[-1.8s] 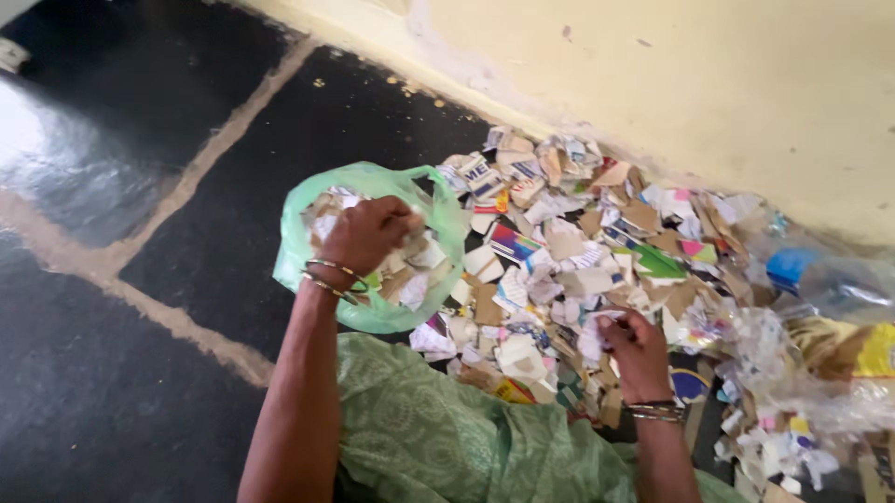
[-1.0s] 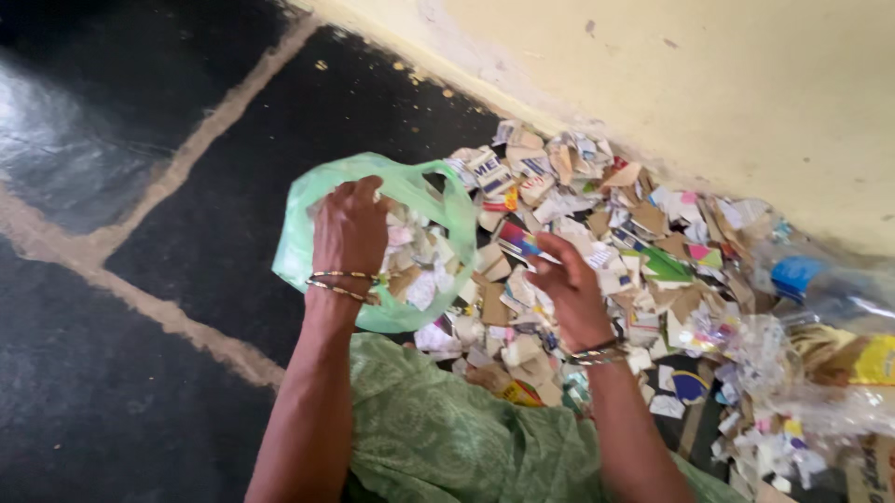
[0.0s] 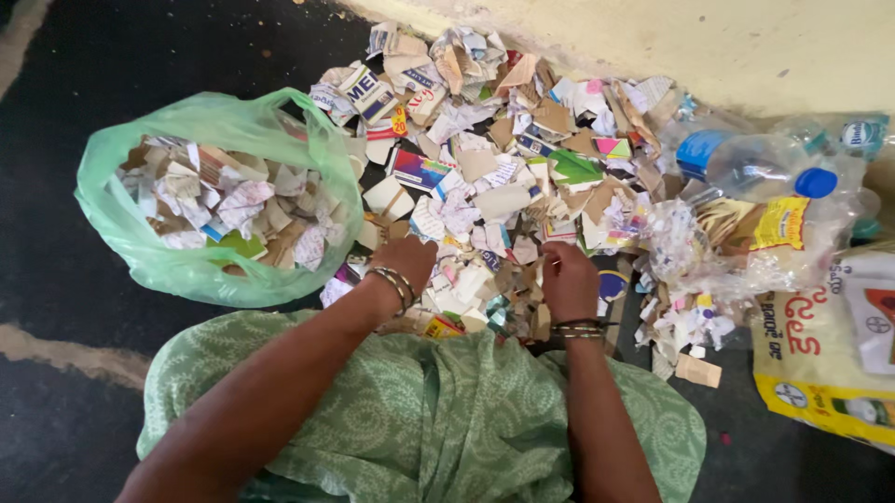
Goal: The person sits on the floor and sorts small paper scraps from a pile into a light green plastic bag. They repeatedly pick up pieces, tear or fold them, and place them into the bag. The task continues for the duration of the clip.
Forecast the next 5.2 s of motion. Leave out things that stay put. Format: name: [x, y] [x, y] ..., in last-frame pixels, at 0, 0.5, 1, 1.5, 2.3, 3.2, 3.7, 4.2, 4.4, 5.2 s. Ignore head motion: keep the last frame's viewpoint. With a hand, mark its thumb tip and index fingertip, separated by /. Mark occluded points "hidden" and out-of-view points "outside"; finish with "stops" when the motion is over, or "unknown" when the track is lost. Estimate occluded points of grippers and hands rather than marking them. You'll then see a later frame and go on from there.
light green plastic bag: [220, 198] [220, 198] [220, 198] [220, 198] [220, 198] [220, 198] [220, 198] [220, 198] [220, 198] [219, 224]
navy carton scrap with white lettering: hidden hidden hidden [521, 249] [489, 249] [497, 240] [493, 241] [481, 228] hidden hidden
left hand: [423, 264]/[424, 256] [421, 236]/[430, 223] [433, 201]/[423, 194] [429, 209]/[443, 203] [474, 259]/[471, 252] [469, 246]/[470, 235] [470, 250]/[467, 233] [463, 247]/[460, 241] [395, 228]/[392, 226] [196, 172]/[173, 163]
right hand: [549, 257]/[547, 248] [492, 286]/[489, 266] [490, 265]/[504, 233] [536, 246]/[538, 232] [508, 248]/[505, 237] [507, 251]/[500, 245] [505, 252]/[501, 253] [513, 242]/[503, 231] [517, 250]/[509, 239] [300, 250]/[296, 213]

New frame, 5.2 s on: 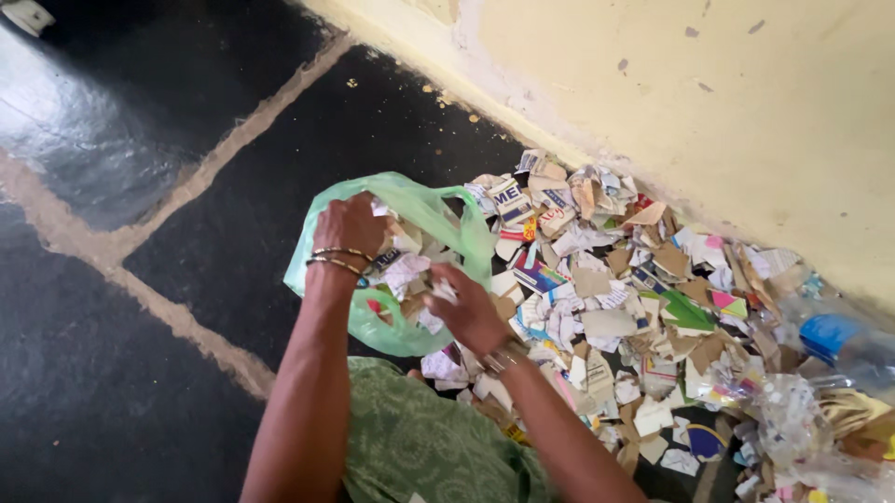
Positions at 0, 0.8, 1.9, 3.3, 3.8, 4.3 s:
left hand: [383, 217]/[368, 204] [482, 260]/[457, 256] [554, 379]/[565, 336] [395, 219]/[395, 207] [395, 214]/[388, 203] [408, 199]/[398, 190]
right hand: [430, 300]/[436, 269] [595, 332]/[596, 313] [602, 392]/[596, 385] [615, 377]/[614, 371] [613, 365]/[621, 361] [445, 281]/[465, 245]

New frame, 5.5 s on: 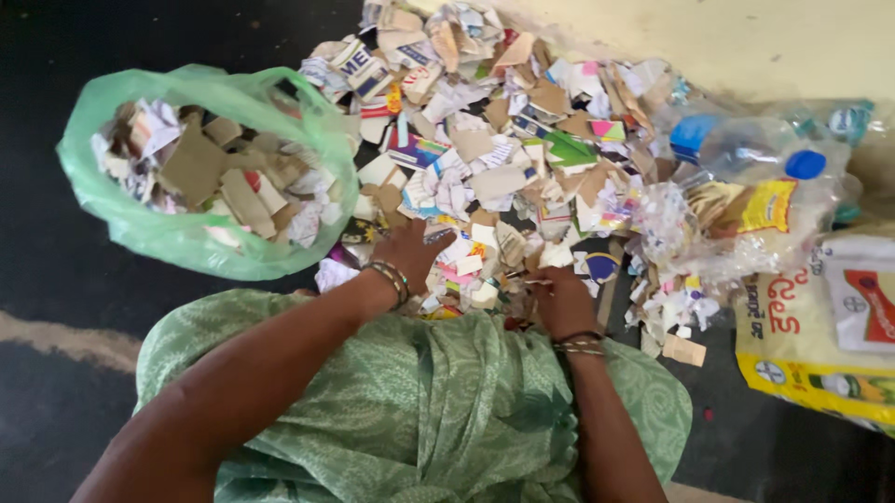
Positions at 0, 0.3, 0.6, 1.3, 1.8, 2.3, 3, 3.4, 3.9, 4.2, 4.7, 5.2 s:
light green plastic bag: [207, 170] [207, 170] [207, 170] [207, 170] [207, 170] [206, 198] [175, 192] [201, 180] stops
small cream card scrap: hidden hidden hidden [496, 265] [505, 263] [473, 256] hidden hidden [196, 179] stops
left hand: [419, 284]/[447, 240] [432, 263]/[440, 258] [425, 201]/[432, 200] [466, 275]/[463, 261] [253, 174]/[231, 164] [180, 144]/[170, 145] [183, 111]/[161, 84] [251, 137]/[229, 133] [466, 296]/[456, 271] [464, 271]/[457, 253] [473, 253]/[463, 219] [424, 190]/[415, 184]
right hand: [535, 283]/[533, 277] [477, 314]/[475, 282] [532, 265]/[534, 247] [499, 269]/[494, 258] [507, 265]/[504, 255] [475, 256]/[471, 245] [238, 211]/[193, 165] [426, 204]/[436, 155] [554, 227]/[560, 206] [498, 245]/[509, 205] [490, 249]/[491, 220] [439, 280]/[432, 239]

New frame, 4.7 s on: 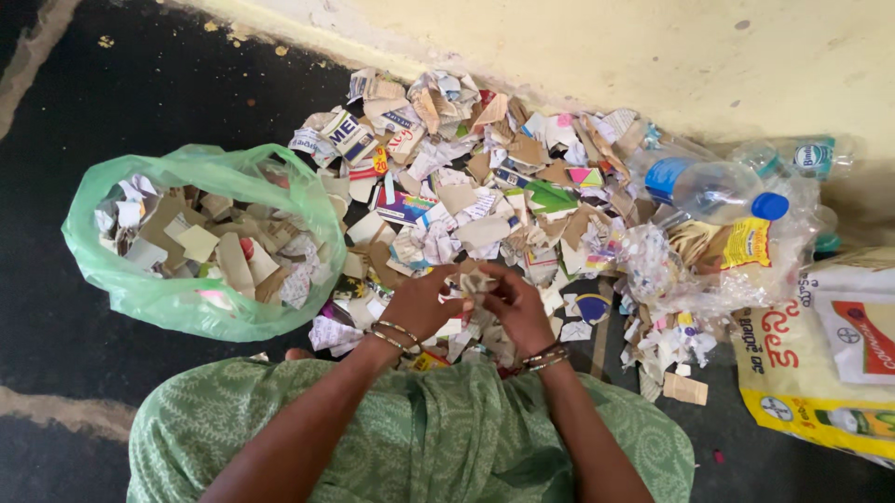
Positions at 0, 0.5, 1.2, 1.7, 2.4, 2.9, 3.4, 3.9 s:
red and white carton scrap: hidden hidden [468, 288] [435, 273] [301, 259] [189, 246] stops
oblong beige cardboard scrap: [482, 232] [482, 232] [482, 232] [482, 232] [482, 232] [482, 242] [445, 233] [397, 220]
left hand: [464, 306]/[454, 273] [415, 249]/[406, 243] [446, 275]/[444, 268] [421, 269]/[412, 257] [220, 220]/[193, 200] [406, 270]/[394, 253] [407, 276]/[401, 255] [402, 241]/[388, 240]
right hand: [481, 301]/[481, 272] [433, 333]/[425, 294] [496, 285]/[497, 271] [502, 281]/[505, 266] [401, 360]/[390, 343] [489, 255]/[492, 210] [464, 299]/[457, 291] [434, 276]/[446, 239]

